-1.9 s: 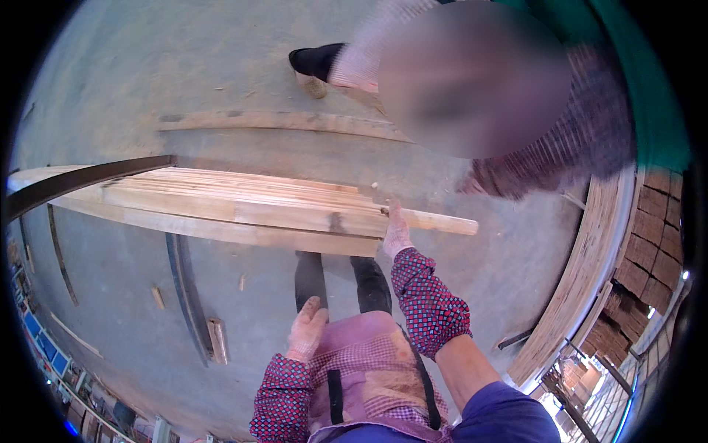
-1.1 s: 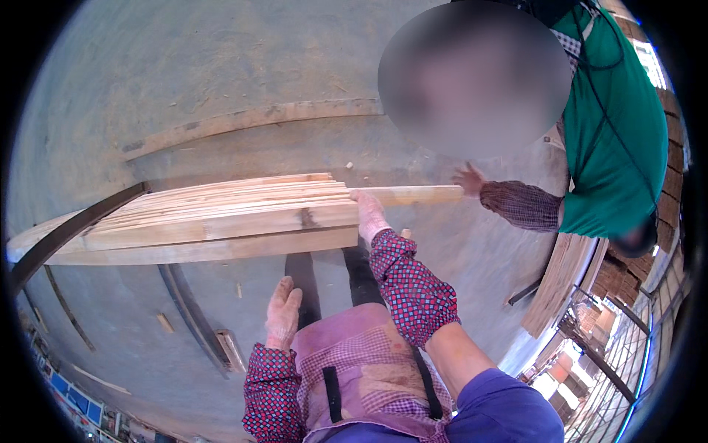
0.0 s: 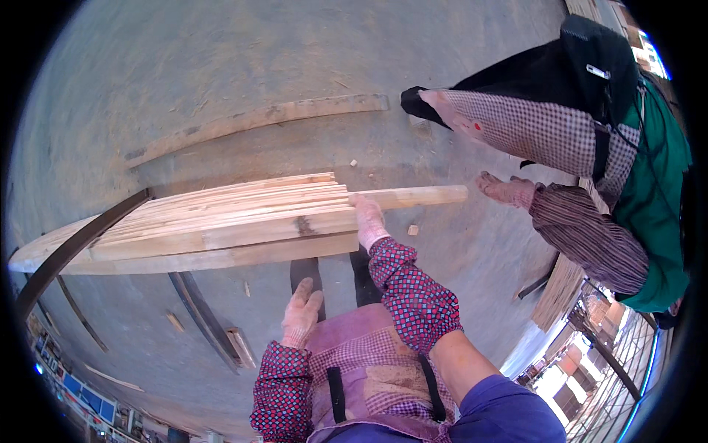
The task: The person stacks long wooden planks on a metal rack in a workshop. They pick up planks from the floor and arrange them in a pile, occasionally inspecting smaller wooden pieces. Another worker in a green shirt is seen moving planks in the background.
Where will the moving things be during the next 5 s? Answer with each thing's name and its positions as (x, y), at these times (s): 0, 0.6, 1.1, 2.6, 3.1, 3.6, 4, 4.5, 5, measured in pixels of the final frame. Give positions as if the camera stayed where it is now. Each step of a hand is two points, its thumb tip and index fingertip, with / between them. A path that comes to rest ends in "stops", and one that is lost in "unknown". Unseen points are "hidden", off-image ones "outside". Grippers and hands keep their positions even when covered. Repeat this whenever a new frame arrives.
left hand: (318, 293)/(307, 280) (310, 293)/(299, 278) (305, 259)/(274, 225) (288, 232)/(264, 227) (287, 199)/(288, 208) (273, 222)/(267, 222) (266, 233)/(264, 229) (204, 263)/(215, 267) (203, 273)/(209, 289)
right hand: (350, 197)/(348, 201) (368, 231)/(364, 232) (370, 243)/(363, 245) (389, 181)/(390, 191) (286, 65)/(294, 72) (224, 121)/(225, 117) (189, 159)/(193, 156) (159, 202)/(161, 193) (162, 220)/(154, 217)

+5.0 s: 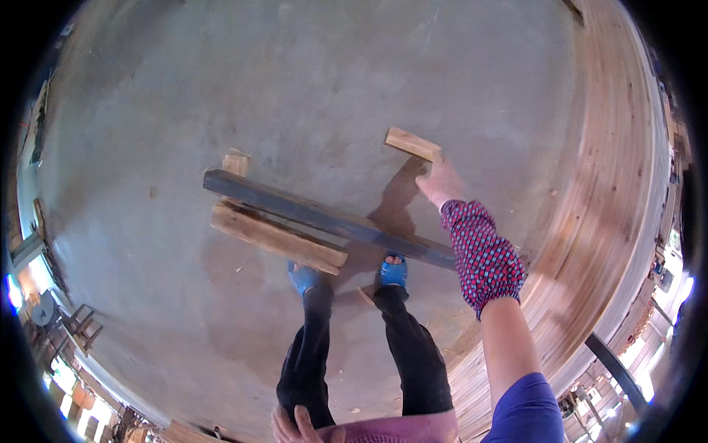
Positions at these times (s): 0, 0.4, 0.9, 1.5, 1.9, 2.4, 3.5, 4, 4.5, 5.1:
small wooden block: (413, 144) (403, 177) (421, 296) (454, 263) (511, 42) hidden hidden hidden hidden hidden
left hand: (342, 428)/(297, 405) (343, 426)/(299, 401) (296, 355)/(288, 337) (194, 294)/(192, 272) (203, 172)/(207, 150) outside unknown
right hand: (424, 175)/(438, 152) (410, 197)/(421, 199) (443, 337)/(458, 318) (470, 292)/(464, 303) (547, 41)/(538, 83) (465, 67)/(462, 62) unknown

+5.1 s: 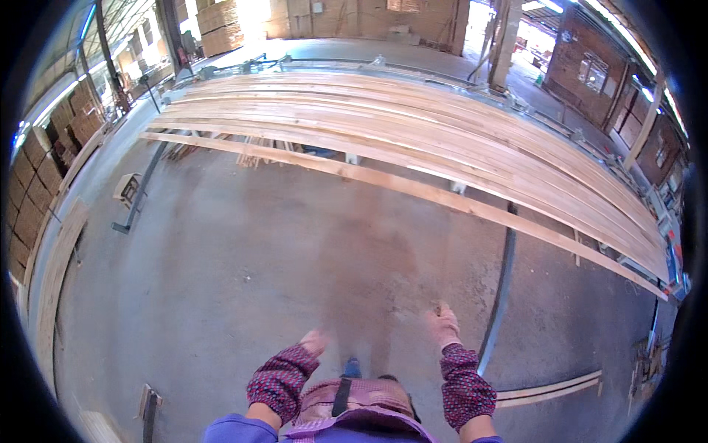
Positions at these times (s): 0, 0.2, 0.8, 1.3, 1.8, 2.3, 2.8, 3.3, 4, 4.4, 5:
long wooden plank: (382, 179) (382, 179) (413, 222) (425, 193) (426, 219) (439, 235) (447, 229) (490, 201) stops
long wooden plank: (385, 156) (385, 156) (419, 191) (417, 195) (419, 231) (431, 245) (437, 240) (492, 163) stops
long wooden plank: (386, 150) (386, 150) (386, 150) (386, 150) (430, 192) (439, 209) (435, 232) (495, 155) stops
long wooden plank: (387, 144) (387, 144) (387, 144) (387, 144) (387, 144) (387, 144) (443, 198) (498, 148) stops
left hand: (328, 336)/(324, 333) (356, 273)/(346, 258) (359, 223)/(370, 204) (370, 198)/(374, 187) (361, 213)/(372, 201) (353, 212)/(362, 198) (363, 203)/(370, 188) (370, 199)/(378, 182) (423, 300)/(426, 287) (460, 371)/(448, 376) (454, 390)/(454, 382)
right hand: (429, 312)/(439, 302) (433, 267)/(439, 258) (430, 196)/(433, 193) (425, 212)/(425, 212) (432, 193)/(436, 185) (420, 200)/(418, 199) (425, 201)/(425, 202) (538, 299)/(538, 303) (442, 394)/(447, 393) outside outside

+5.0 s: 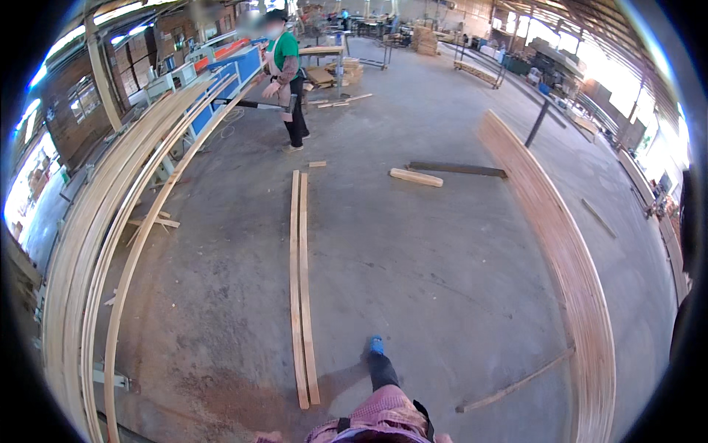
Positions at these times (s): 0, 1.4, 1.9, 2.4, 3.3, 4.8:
left hand: (285, 433)/(278, 429) (322, 140)/(322, 141) (320, 86)/(317, 90) (297, 79)/(293, 83) (244, 96)/(240, 102) (277, 84)/(278, 88)
right hand: (430, 441)/(431, 441) (385, 150)/(388, 153) (365, 117)/(367, 121) (335, 98)/(337, 99) (211, 81)/(211, 84) (275, 87)/(275, 89)

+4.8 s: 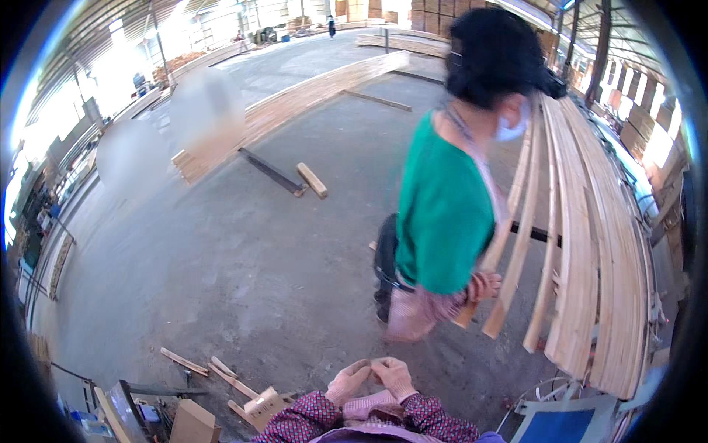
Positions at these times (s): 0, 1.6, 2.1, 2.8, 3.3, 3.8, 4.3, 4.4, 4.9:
small red crayon: (373, 365) (361, 123) (390, 120) (412, 95) hidden hidden hidden hidden hidden
left hand: (365, 370)/(366, 366) (344, 126)/(342, 130) (360, 101)/(359, 104) (378, 79)/(374, 83) (393, 64)/(391, 66) (393, 73)/(391, 76) (399, 63)/(397, 65) (401, 59)/(399, 61) (405, 58)/(403, 60)
right hand: (374, 365)/(374, 369) (359, 121)/(360, 124) (389, 118)/(391, 123) (411, 94)/(412, 97) (417, 97)/(419, 100) (425, 79)/(426, 82) (424, 71)/(426, 74) stops

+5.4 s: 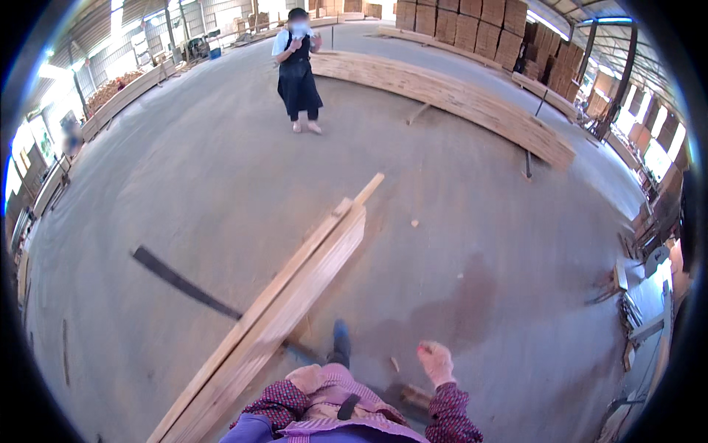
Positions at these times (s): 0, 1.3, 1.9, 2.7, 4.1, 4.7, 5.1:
small red crayon: (424, 349) (423, 232) (414, 246) (418, 243) (412, 232) stops
left hand: (327, 378)/(319, 375) (349, 249)/(341, 253) (340, 229)/(333, 235) (345, 232)/(338, 237) (344, 227)/(337, 234) (346, 237)/(338, 244) (346, 237)/(338, 242)
right hand: (422, 352)/(424, 348) (420, 231)/(421, 234) (412, 243)/(413, 249) (416, 242)/(417, 246) (409, 231)/(410, 237) (414, 236)/(416, 242) (414, 229)/(415, 236)

